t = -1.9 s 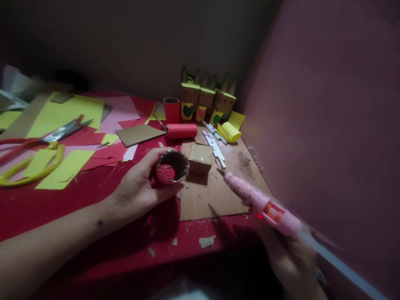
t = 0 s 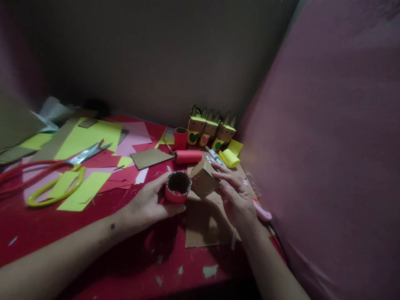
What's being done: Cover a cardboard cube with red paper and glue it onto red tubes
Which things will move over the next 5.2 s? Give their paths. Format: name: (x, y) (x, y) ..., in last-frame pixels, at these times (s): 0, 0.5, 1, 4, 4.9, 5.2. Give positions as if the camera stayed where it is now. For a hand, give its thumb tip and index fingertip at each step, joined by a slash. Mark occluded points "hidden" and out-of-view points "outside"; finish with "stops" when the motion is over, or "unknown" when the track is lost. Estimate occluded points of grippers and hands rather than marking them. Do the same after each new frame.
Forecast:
cardboard cube with a red face: (204, 179) (207, 187) (220, 181) (199, 185) (192, 178) (193, 177)
red paper-covered tube: (177, 187) (179, 188) (179, 193) (184, 200) (170, 203) (172, 205)
left hand: (190, 204)/(186, 184) (189, 206)/(192, 182) (188, 206)/(191, 184) (185, 215)/(199, 195) (187, 205)/(187, 203) (192, 206)/(193, 200)
right hand: (219, 182)/(213, 177) (215, 204)/(207, 165) (208, 202)/(219, 160) (192, 210)/(195, 162) (188, 171)/(186, 164) (192, 172)/(193, 165)

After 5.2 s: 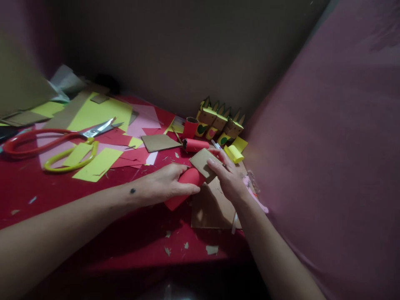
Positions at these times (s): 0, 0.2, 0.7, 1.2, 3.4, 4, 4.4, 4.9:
cardboard cube with a red face: (205, 163) (212, 157) (216, 155) (230, 161) (224, 160) stops
red paper-covered tube: (184, 187) (198, 191) (200, 185) (211, 177) (209, 179) stops
red paper-covered tube: (196, 146) (196, 146) (196, 146) (196, 146) (194, 146) (179, 122) (155, 137) (148, 182)
left hand: (204, 189)/(202, 185) (206, 169)/(196, 179) (203, 179)/(198, 177) (195, 167)/(187, 170) (191, 143)/(191, 130) (184, 129)/(179, 128) (155, 143)/(158, 144) (137, 220)/(136, 156)
right hand: (206, 159)/(205, 153) (218, 154)/(214, 148) (225, 155)/(221, 146) (227, 168)/(230, 151) (213, 188)/(212, 178) (205, 185)/(207, 176) (240, 192)/(243, 180) (157, 162)/(165, 165)

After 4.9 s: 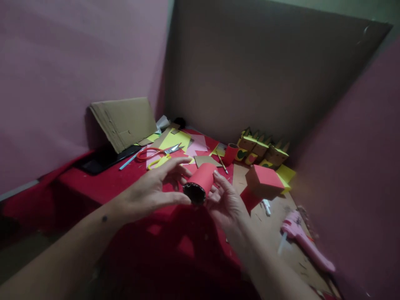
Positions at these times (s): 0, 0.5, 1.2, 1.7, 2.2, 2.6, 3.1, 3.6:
red paper-covered tube: (200, 183) (192, 190) (193, 195) (199, 189) (200, 181) (197, 181) (195, 192) (189, 197)
left hand: (194, 202)/(196, 163) (184, 179)/(188, 188) (186, 174)/(187, 185) (189, 185)/(189, 189) (183, 183)/(183, 183) (186, 176)/(181, 180) (224, 148)/(222, 139) (238, 156)/(238, 150)
right hand: (208, 170)/(211, 174) (201, 182)/(196, 175) (202, 191)/(194, 188) (202, 189)/(204, 182) (201, 186)/(210, 174) (195, 189)/(204, 176) (199, 192)/(202, 185) (185, 198)/(196, 186)

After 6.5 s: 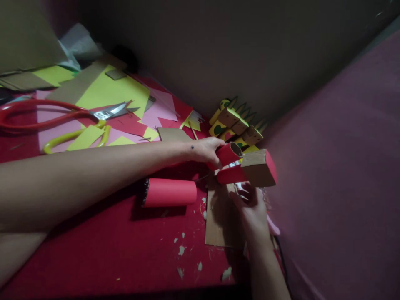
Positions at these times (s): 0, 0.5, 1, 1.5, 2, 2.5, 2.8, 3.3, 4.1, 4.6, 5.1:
cardboard cube with a red face: (259, 168) (243, 146) (251, 160) (257, 165) stops
red paper-covered tube: (230, 175) (227, 166) (231, 174) (234, 178) stops
red paper-covered tube: (170, 193) (170, 193) (170, 193) (170, 193) (210, 185) (197, 187) (196, 186) (196, 186) (192, 184) stops
wider red paper-covered tube: (229, 153) (214, 156) (215, 151) (185, 138) (152, 134) (172, 180) (170, 180) (170, 180) (168, 177) (170, 177) (169, 180)
left hand: (221, 171)/(227, 160) (208, 172)/(217, 160) (208, 167)/(215, 156) (190, 161)/(185, 145) (165, 157)/(161, 137) (174, 206)/(185, 182) (172, 207)/(184, 180) (163, 209)/(177, 189) (164, 207)/(176, 185) (164, 207)/(177, 187) (162, 214)/(164, 197)
right hand: (230, 190)/(241, 185) (224, 167)/(240, 155) (227, 174)/(236, 169) (242, 188)/(250, 184) (196, 196)/(200, 178) (183, 200)/(192, 182) (181, 200)/(190, 182) (180, 203)/(193, 171) (179, 201)/(189, 179) stops

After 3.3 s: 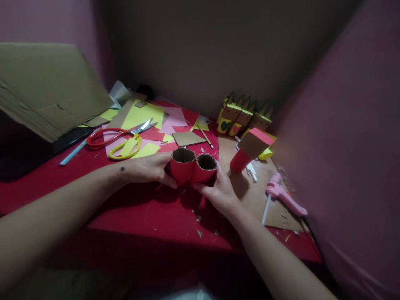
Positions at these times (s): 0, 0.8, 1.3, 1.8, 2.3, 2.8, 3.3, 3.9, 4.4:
red paper-covered tube: (204, 170) (202, 170) (202, 169) (202, 170) (216, 162) (216, 162) (215, 164) stops
wider red paper-covered tube: (182, 166) (181, 165) (182, 165) (181, 166) (180, 159) (180, 156) (179, 155) (179, 157) (172, 145)
left hand: (179, 187)/(189, 173) (181, 187)/(189, 172) (180, 186)/(190, 174) (179, 191)/(180, 180) (182, 183)/(183, 172) (185, 176)/(186, 164) (184, 180)/(179, 168) (182, 179)/(180, 165) (176, 146)/(180, 147)
right hand: (192, 182)/(200, 159) (192, 183)/(198, 166) (192, 183)/(199, 166) (192, 184)/(199, 166) (219, 168)/(211, 168) (221, 161)/(208, 163) (219, 166)/(214, 168) (218, 170)/(213, 167) (218, 171)/(213, 167)

